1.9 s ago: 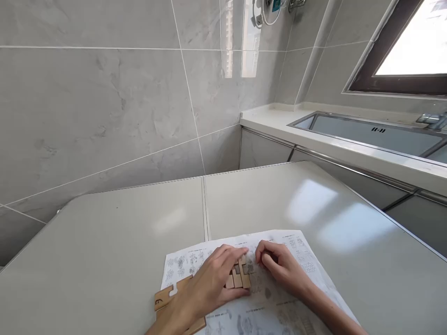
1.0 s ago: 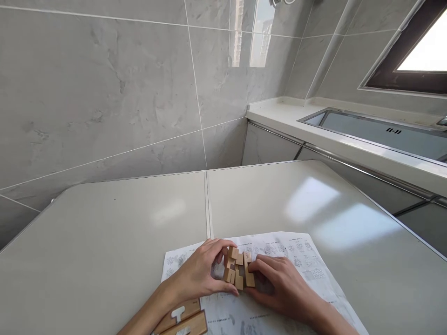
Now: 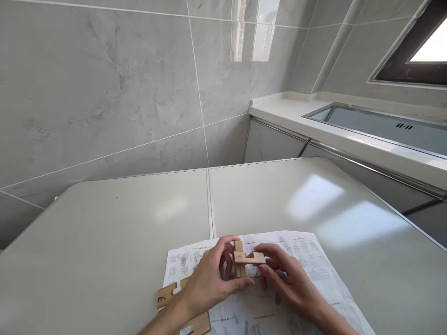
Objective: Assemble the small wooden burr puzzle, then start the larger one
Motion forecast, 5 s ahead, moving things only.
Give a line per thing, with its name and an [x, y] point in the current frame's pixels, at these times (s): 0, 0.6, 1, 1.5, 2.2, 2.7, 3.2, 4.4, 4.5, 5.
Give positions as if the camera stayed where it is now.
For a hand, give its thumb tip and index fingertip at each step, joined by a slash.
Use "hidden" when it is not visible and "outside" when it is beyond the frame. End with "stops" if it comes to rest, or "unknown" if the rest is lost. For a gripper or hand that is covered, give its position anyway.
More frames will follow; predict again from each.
small notched wooden bar (first): [238, 260] [242, 272] [243, 273] [232, 246] [232, 246] [234, 248] [239, 254] [247, 273] stops
small notched wooden bar (second): [243, 270] [247, 278] [249, 280] [243, 273] [251, 280] [251, 265] [254, 260] [253, 273] [254, 275] [253, 268]
small notched wooden bar (third): [249, 259] [246, 264] [246, 263] [230, 238] [231, 237] [233, 241] [237, 245] [244, 264] stops
left hand: [255, 282]/[240, 243] [259, 303]/[249, 254] [256, 303]/[249, 256] [244, 262]/[229, 231] [244, 260]/[230, 231] [247, 264]/[232, 232] [250, 273]/[239, 238] [250, 288]/[253, 254] [250, 290]/[253, 254] [253, 292]/[251, 251]
right hand: [261, 265]/[252, 255] [257, 269]/[254, 265] [258, 268]/[255, 264] [257, 267]/[256, 263] [252, 289]/[245, 281] [256, 268]/[253, 268] [262, 264]/[254, 253] [262, 276]/[254, 270] [262, 277]/[254, 272] [264, 275]/[256, 259]

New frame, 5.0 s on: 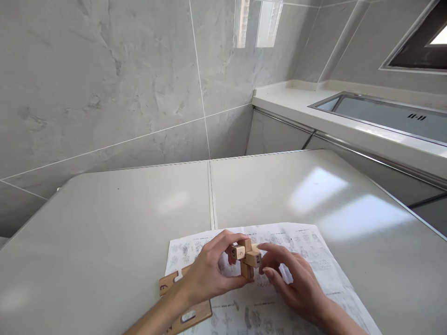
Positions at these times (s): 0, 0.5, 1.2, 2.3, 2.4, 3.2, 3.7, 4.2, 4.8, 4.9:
small notched wooden bar (first): [247, 262] [249, 265] [281, 215] [296, 217] stops
small notched wooden bar (second): [253, 258] [254, 267] [281, 215] [297, 218] stops
small notched wooden bar (third): [243, 252] [248, 257] [281, 215] [297, 218] stops
flat notched wooden plank marked 3: [176, 280] [176, 280] [176, 280] [176, 280] [176, 280] [183, 281] [185, 277] [240, 240] [239, 236] [238, 235]
flat wooden plank with T-shaped slot: hidden hidden hidden hidden hidden [184, 310] [189, 303] [251, 261] [247, 250] [247, 246]
flat wooden plank with oval slot, marked 2: [188, 315] [188, 315] [188, 315] [188, 315] [188, 315] [189, 321] [194, 312] [251, 267] [251, 265] [253, 268]
left hand: [253, 281]/[252, 241] [256, 294]/[255, 246] [250, 261]/[246, 238] [249, 259]/[247, 247] [248, 258]/[247, 247] [190, 319]/[196, 263] [176, 315]/[179, 274] [241, 264]/[236, 238] [231, 240]/[229, 242] [231, 239]/[229, 243]
right hand: [264, 265]/[256, 249] [259, 264]/[254, 265] [287, 222]/[289, 243] [299, 219]/[294, 222] [295, 220]/[291, 225] [267, 245]/[274, 258] [266, 249]/[275, 260] [259, 257]/[262, 262] [250, 271]/[247, 259] [250, 273]/[250, 264]

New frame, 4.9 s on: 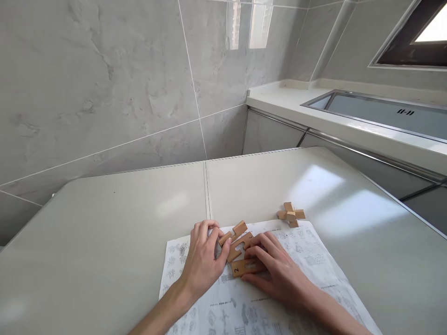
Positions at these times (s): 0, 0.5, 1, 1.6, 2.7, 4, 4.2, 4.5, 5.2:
flat notched wooden plank marked 3: [233, 234] [230, 232] [239, 241] [247, 249] [246, 255] [247, 257] stops
flat wooden plank with oval slot, marked 2: [249, 266] [249, 271] [266, 247] [266, 240] [264, 245] [263, 249] [263, 249] [263, 250] [260, 252]
left hand: [227, 239]/[225, 242] [225, 236]/[224, 243] [235, 242]/[235, 253] [244, 252]/[239, 261] [246, 260]/[239, 266] [247, 260]/[239, 268] [246, 260]/[239, 269] [247, 264]/[239, 271] [248, 266]/[239, 273]
right hand: [246, 272]/[246, 262] [245, 280]/[248, 269] [254, 249]/[263, 261] [259, 250]/[252, 227] [263, 256]/[259, 225] [265, 264]/[257, 228] [262, 265]/[258, 228] [262, 264]/[260, 228] [258, 264]/[251, 230]

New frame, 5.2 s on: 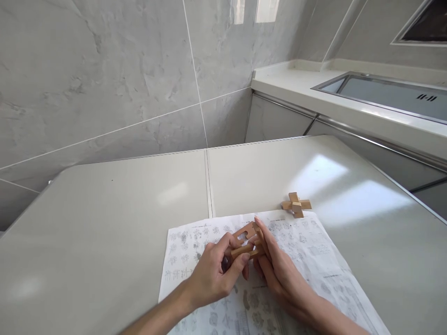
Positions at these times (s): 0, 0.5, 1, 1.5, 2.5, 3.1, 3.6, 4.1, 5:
flat notched wooden plank marked 3: [251, 249] [252, 250] [253, 249] [253, 249] [253, 248] [238, 234] [232, 225] [235, 233] [252, 268]
flat wooden plank with T-shaped slot: [244, 234] [244, 234] [244, 234] [244, 234] [244, 234] [242, 239] [240, 242] [254, 241] [278, 275]
flat wooden plank with oval slot, marked 2: [263, 242] [259, 243] [258, 245] [258, 244] [257, 243] [246, 231] [237, 224] [244, 233] [253, 275]
left hand: [249, 256]/[240, 262] [251, 257]/[241, 263] [251, 258]/[242, 262] [250, 258]/[242, 262] [250, 256]/[242, 261] [235, 235]/[231, 246] [224, 225]/[221, 240] [229, 229]/[228, 243] [249, 251]/[247, 263]
right hand: [260, 254]/[253, 220] [256, 256]/[248, 220] [253, 255]/[249, 220] [254, 255]/[250, 220] [253, 253]/[247, 220] [253, 250]/[258, 215] [248, 246]/[238, 233] [257, 236]/[252, 240] [270, 230]/[271, 252]

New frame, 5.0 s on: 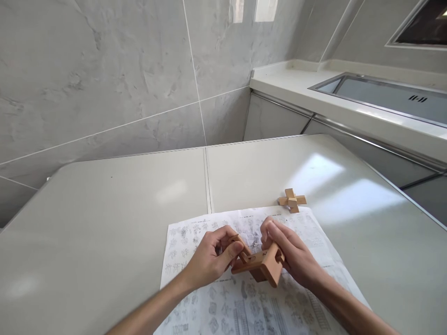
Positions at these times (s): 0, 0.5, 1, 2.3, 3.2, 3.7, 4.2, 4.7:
flat wooden plank with T-shaped slot: [273, 263] [271, 272] [273, 275] [262, 259] [260, 259] [257, 258] [251, 255] [255, 257]
flat wooden plank with oval slot, marked 2: [250, 264] [249, 268] [249, 271] [240, 265] [245, 274] [243, 272] [236, 263] [239, 264]
left hand: [246, 242]/[244, 254] [247, 246]/[244, 256] [246, 248]/[245, 257] [239, 236]/[237, 250] [241, 241]/[239, 252] [245, 257]/[252, 234] [252, 270]/[248, 238] [262, 285]/[254, 234]
right hand: [266, 223]/[268, 244] [263, 231]/[266, 250] [260, 232]/[260, 252] [260, 231]/[265, 245] [252, 245]/[258, 255] [249, 242]/[252, 253] [247, 245]/[251, 255] [249, 245]/[255, 253]

